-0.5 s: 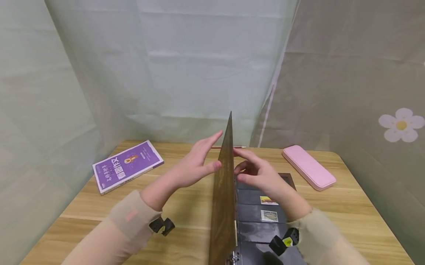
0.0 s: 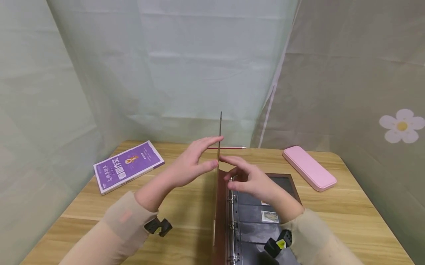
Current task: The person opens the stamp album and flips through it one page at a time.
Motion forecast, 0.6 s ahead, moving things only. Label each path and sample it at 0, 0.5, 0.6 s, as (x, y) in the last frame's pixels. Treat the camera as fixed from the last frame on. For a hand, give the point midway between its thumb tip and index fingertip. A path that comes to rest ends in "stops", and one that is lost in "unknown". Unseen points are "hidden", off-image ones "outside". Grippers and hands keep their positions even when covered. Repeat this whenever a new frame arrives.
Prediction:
left hand: (215, 149) (199, 148) (196, 148)
right hand: (215, 171) (229, 175) (233, 175)

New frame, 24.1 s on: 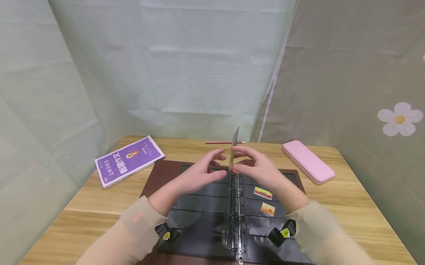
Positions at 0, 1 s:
left hand: (219, 161) (204, 160)

